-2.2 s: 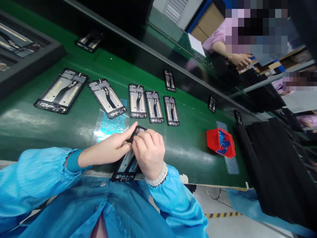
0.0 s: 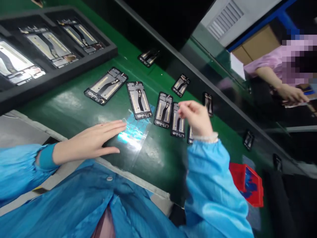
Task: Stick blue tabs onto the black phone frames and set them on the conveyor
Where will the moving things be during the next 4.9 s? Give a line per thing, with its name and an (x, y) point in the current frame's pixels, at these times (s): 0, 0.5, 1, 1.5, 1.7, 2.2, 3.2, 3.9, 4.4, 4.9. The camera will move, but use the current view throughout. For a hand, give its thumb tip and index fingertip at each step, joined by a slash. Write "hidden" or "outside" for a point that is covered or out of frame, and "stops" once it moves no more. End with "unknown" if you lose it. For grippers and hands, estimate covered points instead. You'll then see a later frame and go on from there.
black phone frame: (191, 132) (191, 132) (191, 132) (191, 132) (191, 132) (196, 132) (147, 159) (146, 159) (147, 161) (148, 163)
clear sheet of blue tabs: (133, 134) (129, 135) (135, 140) (142, 134) stops
small blue tab: hidden hidden (135, 146) (148, 136) (160, 137) (161, 140) (164, 148) (162, 149) (161, 150) (162, 153)
left hand: (118, 150)/(127, 131) (126, 137)/(129, 133) (136, 143)/(140, 141) (157, 133)/(154, 134) (163, 129)/(162, 122) (166, 134)/(162, 122) (159, 154)/(166, 138) (162, 157)/(167, 139) (162, 156)/(166, 146) (164, 152)/(163, 149)
right hand: (181, 105)/(178, 105) (127, 139)/(131, 135) (137, 145)/(136, 150) (147, 145)/(148, 140) (169, 141)/(164, 141) (187, 143)/(212, 141) (167, 150)/(168, 155) (165, 149)/(166, 155) (165, 151)/(166, 157) (165, 153)/(166, 158)

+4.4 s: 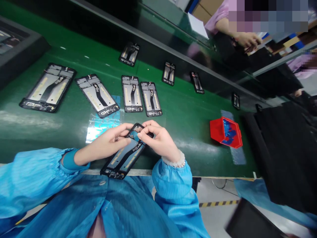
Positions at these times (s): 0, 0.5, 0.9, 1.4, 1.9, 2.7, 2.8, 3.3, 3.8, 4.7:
black phone frame: (126, 151) (128, 152) (129, 152) (132, 148) (133, 147) (133, 150) (133, 149) (131, 149) (130, 149) (132, 143)
left hand: (135, 141)/(140, 129) (136, 135)/(137, 133) (136, 136)/(137, 132) (131, 135)/(133, 127) (130, 134)/(136, 119) (131, 136)/(139, 121) (131, 139)/(139, 121) (133, 137)/(138, 120) (131, 137)/(137, 121) (128, 122)/(127, 109)
right hand: (138, 134)/(141, 139) (138, 136)/(141, 141) (138, 136)/(141, 141) (139, 134)/(151, 129) (140, 135)/(149, 127) (137, 134)/(149, 129) (138, 132)/(150, 129) (139, 135)/(136, 130) (136, 133)/(133, 136) unknown

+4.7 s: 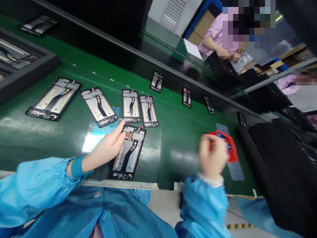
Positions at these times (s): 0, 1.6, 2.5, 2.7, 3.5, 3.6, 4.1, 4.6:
black phone frame: (128, 153) (149, 79) stops
black phone frame: (157, 81) (167, 87) (149, 152) (149, 152) (149, 152) (149, 152) (149, 152) (137, 154)
clear sheet of blue tabs: (101, 136) (101, 136) (98, 144) (94, 140) (105, 134) stops
small blue tab: hidden hidden hidden hidden (119, 151) (121, 152) (123, 156) (158, 150)
left hand: (125, 132)/(125, 120) (108, 122)/(114, 111) (91, 154)/(96, 141) (91, 147)/(92, 144) (116, 149)/(121, 143) (118, 151)/(123, 144) (125, 150)/(125, 155) (134, 145)/(132, 127)

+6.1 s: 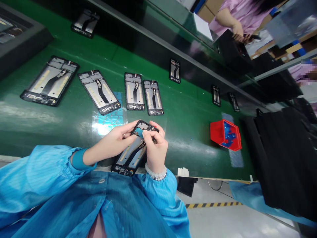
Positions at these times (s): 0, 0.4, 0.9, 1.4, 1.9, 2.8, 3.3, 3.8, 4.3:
black phone frame: (134, 148) (135, 148) (137, 149) (139, 151) (144, 154) (141, 154) (135, 156) (139, 149) (141, 142)
small blue tab: (139, 132) (139, 134) (140, 135) (140, 137) (141, 136) (143, 135) (146, 138) (150, 141) (234, 138)
left hand: (139, 136)/(144, 121) (140, 132)/(145, 124) (142, 132)/(144, 126) (141, 134)/(142, 126) (141, 138)/(146, 127) (141, 139)/(146, 122) (140, 139)/(143, 121) (139, 133)/(141, 117) (136, 120)/(138, 112)
right hand: (144, 131)/(142, 136) (145, 132)/(142, 137) (145, 134)/(142, 137) (145, 136)/(143, 138) (145, 137)/(167, 125) (147, 137)/(157, 130) (144, 135)/(142, 134) (165, 142)/(163, 143) (241, 126)/(237, 134)

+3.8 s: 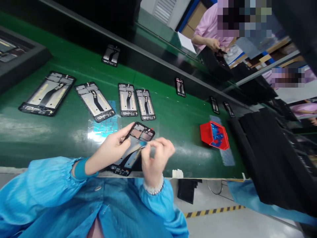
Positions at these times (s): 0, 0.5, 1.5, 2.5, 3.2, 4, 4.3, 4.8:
black phone frame: (131, 149) (134, 141) (161, 92) (152, 78) stops
clear sheet of blue tabs: (104, 128) (104, 128) (104, 128) (104, 134) (96, 139) (96, 134) (94, 140) (97, 129)
small blue tab: (143, 143) (220, 137) hidden hidden hidden hidden hidden hidden
small blue tab: hidden hidden hidden hidden hidden hidden (114, 141) (121, 129)
left hand: (132, 137)/(135, 122) (129, 125)/(131, 118) (104, 123)/(107, 107) (116, 138)/(116, 126) (102, 154)/(108, 133) (105, 141)/(108, 130) (109, 140)/(116, 130) (123, 123)/(124, 129)
right hand: (157, 143)/(155, 144) (224, 126)/(222, 134) (168, 103)/(169, 107) (117, 135)/(117, 131) (109, 145)/(111, 136) (105, 141)/(103, 142) (118, 137)/(116, 141) (123, 135)/(125, 135)

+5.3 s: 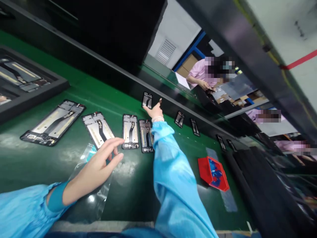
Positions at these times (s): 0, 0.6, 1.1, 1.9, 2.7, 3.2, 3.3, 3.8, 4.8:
black phone frame: (147, 100) (124, 161) (124, 201) (126, 200) (127, 202) (131, 204) (132, 204) (134, 205) (134, 206)
small blue tab: (138, 162) (155, 155) (133, 173) (132, 174) (131, 175) (132, 177) (132, 177) (133, 179) (133, 175)
left hand: (120, 152)/(124, 140) (121, 152)/(122, 137) (125, 178)/(132, 157) (126, 180)/(133, 160) (128, 180)/(134, 162) (130, 174)/(133, 169) (130, 173)/(133, 168) (131, 175)/(132, 168) (129, 172)/(134, 157)
right hand: (145, 109)/(156, 105) (139, 184)/(150, 163) (137, 175)/(137, 181) (137, 174)/(137, 182) (136, 174)/(137, 182) (137, 176)/(137, 184) (137, 176)/(138, 184) (137, 177)/(139, 184) (138, 177)/(146, 171)

